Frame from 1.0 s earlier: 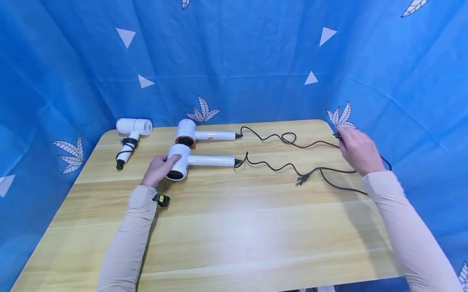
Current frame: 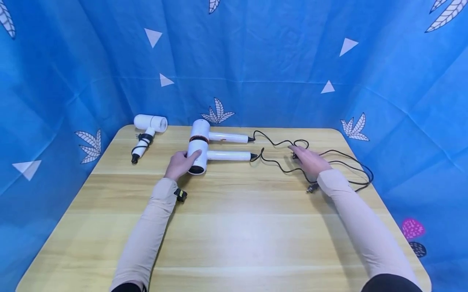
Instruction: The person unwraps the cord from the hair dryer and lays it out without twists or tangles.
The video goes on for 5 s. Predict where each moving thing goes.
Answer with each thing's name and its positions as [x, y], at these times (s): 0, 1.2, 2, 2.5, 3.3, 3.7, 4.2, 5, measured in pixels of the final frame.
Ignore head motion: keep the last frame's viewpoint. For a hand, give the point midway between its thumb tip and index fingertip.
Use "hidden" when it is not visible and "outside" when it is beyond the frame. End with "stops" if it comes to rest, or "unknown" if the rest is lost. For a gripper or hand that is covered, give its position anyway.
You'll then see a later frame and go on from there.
compact white hair dryer with black cord: [149, 133] [149, 133] [149, 133] [149, 133] [154, 136] [156, 142] [159, 149] [162, 157]
left hand: [191, 152] [145, 147] [118, 149] [120, 148] [135, 152] [142, 156] [143, 159] [131, 146]
right hand: [290, 154] [214, 153] [156, 148] [151, 150] [145, 153] [150, 160] [158, 167] [164, 174]

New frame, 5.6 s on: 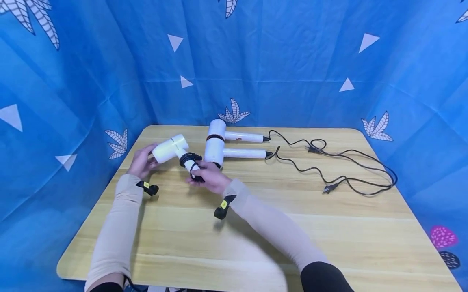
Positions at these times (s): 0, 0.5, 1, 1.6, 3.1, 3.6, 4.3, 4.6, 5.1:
compact white hair dryer with black cord: [181, 153] [192, 151] [206, 155] [226, 150] [243, 151] [247, 155] [248, 158] [246, 156] [242, 151]
left hand: [154, 143] [164, 146] [182, 148] [203, 145] [221, 147] [226, 153] [228, 155] [227, 154] [222, 150]
right hand: [189, 167] [208, 161] [231, 162] [258, 142] [264, 145] [260, 143] [265, 146] stops

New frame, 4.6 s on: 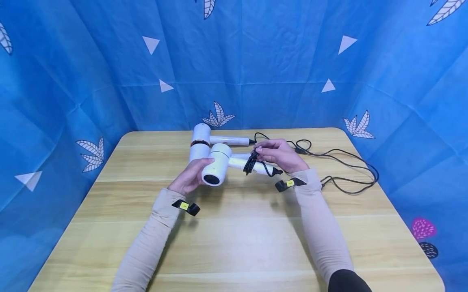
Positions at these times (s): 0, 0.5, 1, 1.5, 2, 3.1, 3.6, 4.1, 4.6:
compact white hair dryer with black cord: [232, 162] [227, 157] [223, 152] [219, 148] [218, 148] [218, 148] [219, 150] [221, 151] [223, 153]
left hand: [211, 161] [207, 157] [203, 154] [198, 152] [196, 150] [196, 151] [198, 152] stops
right hand: [253, 150] [250, 149] [246, 155] [241, 167] [236, 173] [246, 166] [257, 162] [261, 158] [266, 151]

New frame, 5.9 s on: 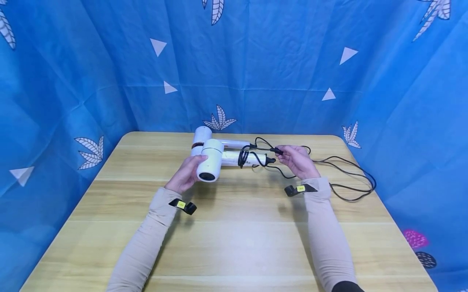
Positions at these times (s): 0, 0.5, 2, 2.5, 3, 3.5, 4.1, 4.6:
right hand: [276, 147] [275, 145] [268, 163] [266, 171] [266, 173] [268, 172] [272, 164] [280, 156]

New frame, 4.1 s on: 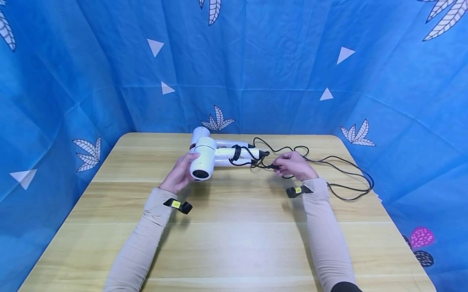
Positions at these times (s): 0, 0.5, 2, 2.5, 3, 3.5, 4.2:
right hand: [270, 164] [279, 156] [288, 136] [290, 133] [287, 137] [282, 148] [273, 163]

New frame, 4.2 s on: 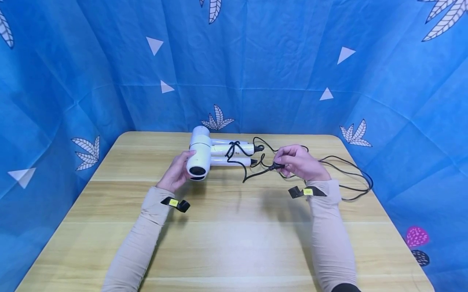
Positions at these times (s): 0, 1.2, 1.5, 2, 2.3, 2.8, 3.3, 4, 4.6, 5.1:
right hand: [273, 162] [278, 156] [282, 151] [289, 142] [291, 139] [295, 136] [297, 133] [300, 139] [297, 154] [293, 164]

